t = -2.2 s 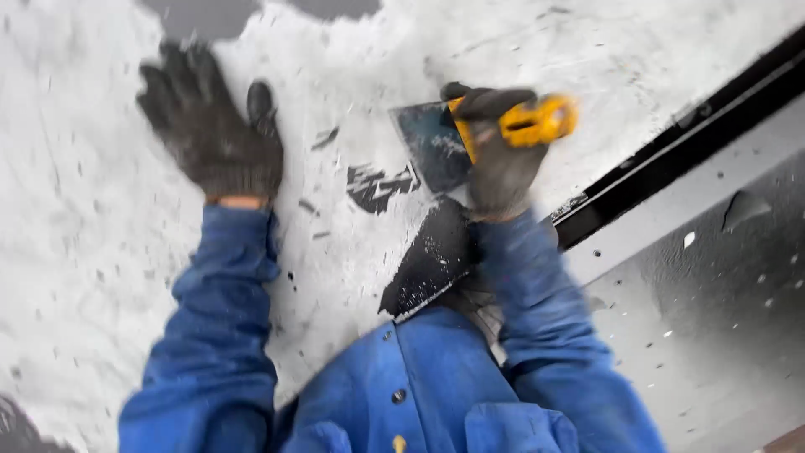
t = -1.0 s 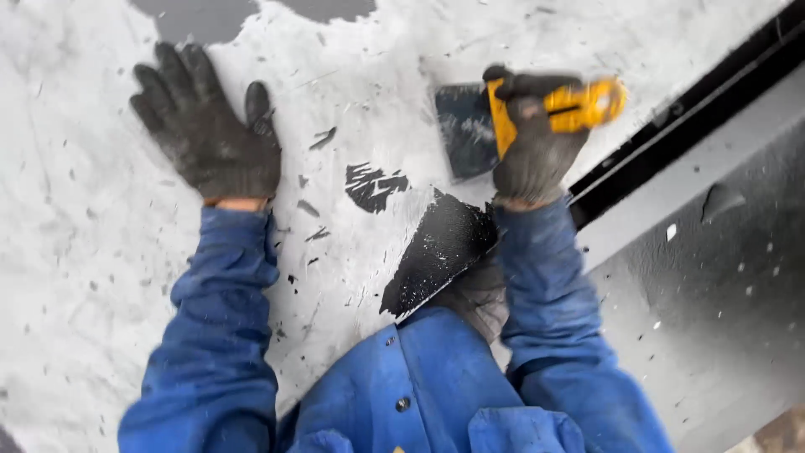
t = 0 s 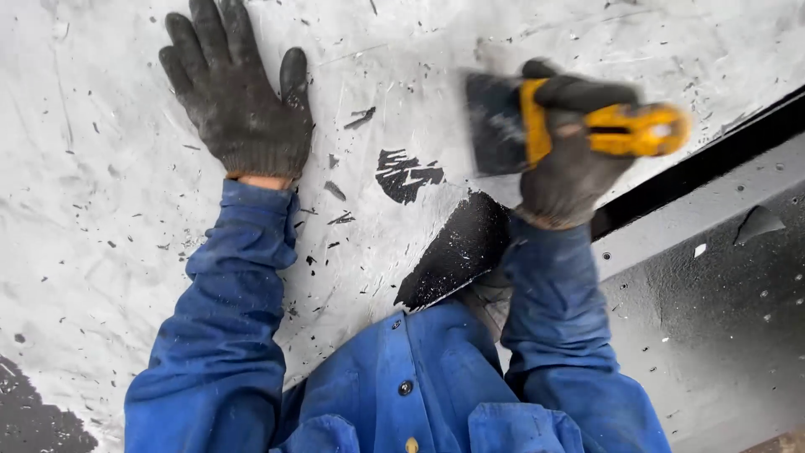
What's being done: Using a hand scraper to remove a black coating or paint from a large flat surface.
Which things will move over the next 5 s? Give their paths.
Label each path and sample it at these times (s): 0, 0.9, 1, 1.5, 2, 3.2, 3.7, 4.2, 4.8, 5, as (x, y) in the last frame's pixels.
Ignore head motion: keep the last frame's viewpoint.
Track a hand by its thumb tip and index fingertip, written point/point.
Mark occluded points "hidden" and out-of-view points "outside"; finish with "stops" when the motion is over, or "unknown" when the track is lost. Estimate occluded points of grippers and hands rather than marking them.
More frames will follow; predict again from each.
yellow-handled paint scraper: (548, 125) (504, 116) (519, 100) (493, 128) (479, 165) (496, 120) (436, 151) (523, 125) (361, 193) (507, 193)
left hand: (297, 50)/(227, 1) (309, 54)/(241, 4) (309, 52)/(240, 2) (304, 50)/outside (296, 40)/outside (297, 16)/outside outside outside outside outside
right hand: (515, 100)/(526, 91) (507, 103)/(521, 80) (514, 94)/(524, 70) (490, 106)/(513, 92) (491, 136)/(501, 123) (482, 132)/(497, 105) (434, 124)/(438, 123) (503, 119)/(512, 109) (376, 170)/(382, 154) (489, 187)/(514, 159)

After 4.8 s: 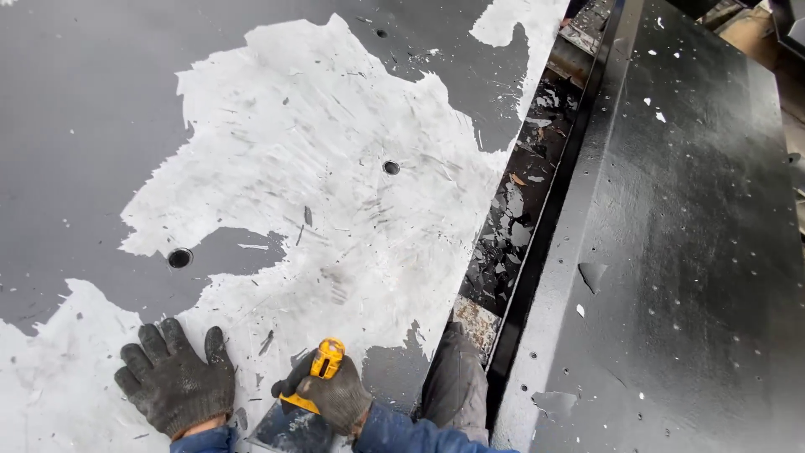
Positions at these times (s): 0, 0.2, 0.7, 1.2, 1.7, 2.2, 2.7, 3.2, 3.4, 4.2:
yellow-handled paint scraper: (304, 398) (366, 328) (339, 378) (329, 433) (332, 410) (321, 369) (346, 445) (347, 430) (350, 430) (365, 444)
left hand: (213, 330)/(161, 320) (213, 329)/(162, 321) (279, 401)/(257, 362) (314, 423)/(307, 379) (319, 378)/(315, 368) (322, 377)/(321, 365) (332, 398)/(327, 387) (336, 400)/(329, 388) (339, 387)/(321, 384) (350, 425)/(342, 398)
right hand: (305, 376)/(304, 366) (355, 332)/(356, 313) (342, 385)/(326, 349) (325, 413)/(315, 398) (328, 400)/(323, 383) (305, 356)/(312, 352) (338, 413)/(331, 400) (328, 424)/(334, 408) (329, 417)/(332, 394) (338, 428)/(339, 402)

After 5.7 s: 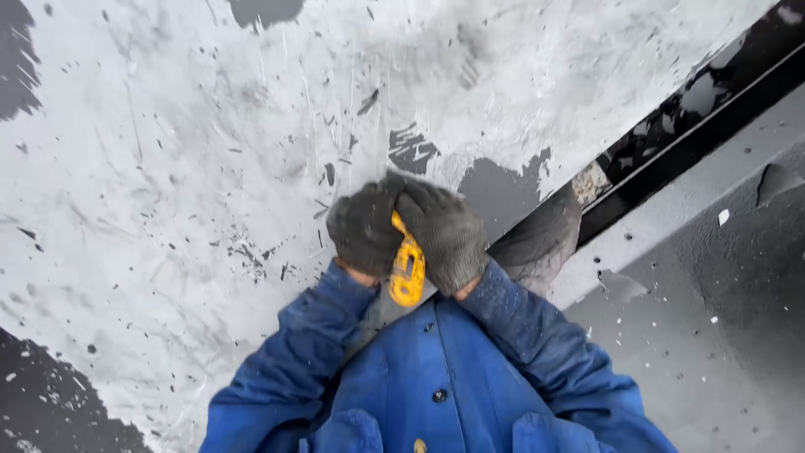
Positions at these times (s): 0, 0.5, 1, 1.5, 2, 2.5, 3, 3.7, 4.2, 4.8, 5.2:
yellow-handled paint scraper: (410, 237) (402, 219) (421, 232) (420, 218) (414, 227) (440, 205) (415, 192) (416, 229) (410, 217) (414, 211) (413, 230)
left hand: (405, 210)/(402, 180) (407, 193)/(403, 162) (404, 183)/(408, 148) (400, 188)/(410, 155) (403, 176)/(401, 153) (421, 202)/(420, 180) (415, 180)/(415, 155) (409, 190)/(405, 162) (406, 184)/(407, 153) (405, 177)/(403, 145) (408, 197)/(407, 163)
right hand: (401, 203)/(403, 181) (399, 188)/(402, 168) (408, 186)/(413, 166) (407, 195)/(411, 173) (407, 176)/(409, 169) (432, 191)/(433, 164) (401, 174)/(410, 168) (412, 202)/(413, 188) (397, 179)/(401, 176) (399, 211)/(406, 192) (403, 193)/(402, 177)

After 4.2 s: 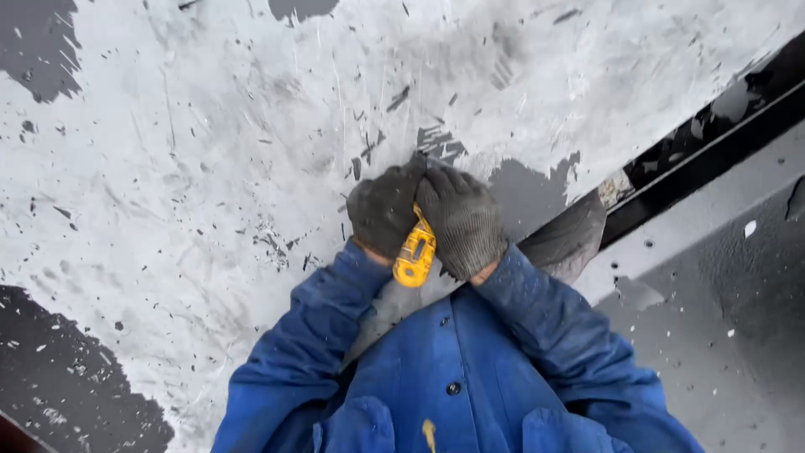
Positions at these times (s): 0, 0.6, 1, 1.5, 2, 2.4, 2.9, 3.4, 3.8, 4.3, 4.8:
yellow-handled paint scraper: (424, 224) (428, 218) (426, 236) (428, 212) (438, 211) (445, 237) (450, 219) (457, 216) (455, 212) (455, 245) (448, 237)
left hand: (421, 188)/(424, 157) (421, 183)/(420, 149) (422, 201)/(423, 167) (425, 169)/(420, 148) (428, 177)/(427, 142) (438, 195)/(437, 165) (439, 197)/(438, 166) (442, 176)/(437, 146) (453, 201)/(449, 164) (448, 209)/(450, 169) (453, 215)/(454, 176)
right hand: (413, 187)/(417, 183) (413, 218)/(422, 198) (418, 198)/(418, 182) (422, 190)/(422, 164) (434, 177)/(432, 161) (440, 196)/(445, 180) (442, 188)/(445, 165) (441, 185)/(443, 170) (449, 204)/(450, 184) (452, 214)/(450, 200) (450, 201)/(445, 183)

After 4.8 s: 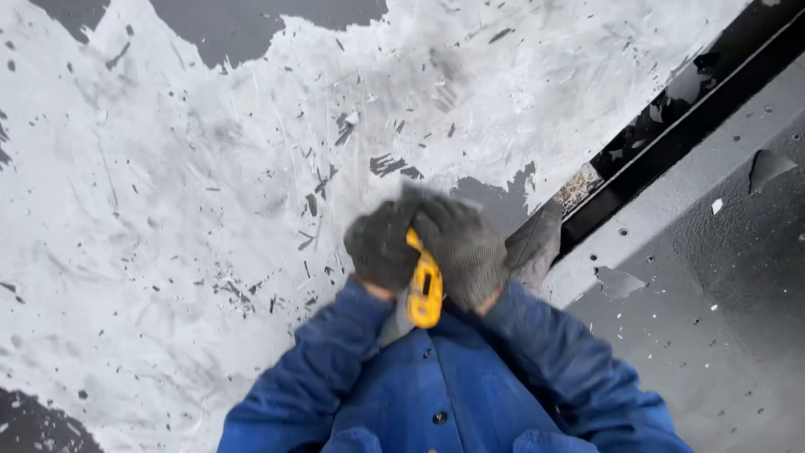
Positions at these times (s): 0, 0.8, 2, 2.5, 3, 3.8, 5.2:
yellow-handled paint scraper: (426, 257) (443, 251) (434, 223) (443, 256) (441, 256) (448, 257) (444, 235)
left hand: (432, 235)/(430, 197) (423, 234)/(423, 192) (426, 209)/(423, 170) (433, 234)/(416, 195) (428, 239)/(418, 189) (436, 229)/(426, 199) (442, 229)/(431, 179)
right hand: (425, 222)/(419, 206) (435, 228)/(431, 201) (433, 213)/(430, 191) (430, 232)/(425, 218) (434, 226)/(427, 214) (438, 219)/(434, 215) (434, 199)/(421, 188)

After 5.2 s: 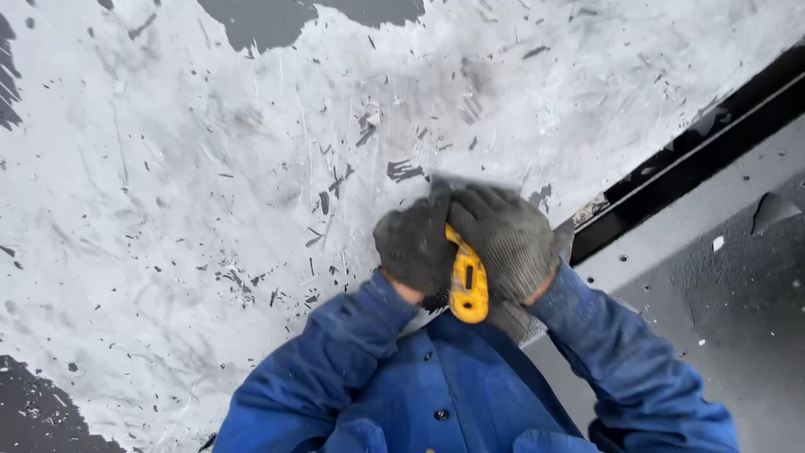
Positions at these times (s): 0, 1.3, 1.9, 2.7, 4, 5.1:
yellow-handled paint scraper: (468, 249) (466, 254) (441, 262) (447, 247) (431, 245) (562, 236)
left hand: (464, 242)/(459, 191) (442, 220)/(439, 175) (428, 216)/(424, 181) (439, 196)/(438, 161) (329, 206)/(297, 170) (330, 226)/(300, 192)
right hand: (461, 212)/(451, 201) (454, 220)/(449, 206) (434, 218)/(437, 209) (444, 205)/(446, 183) (417, 233)/(412, 208) (527, 248)/(549, 227)

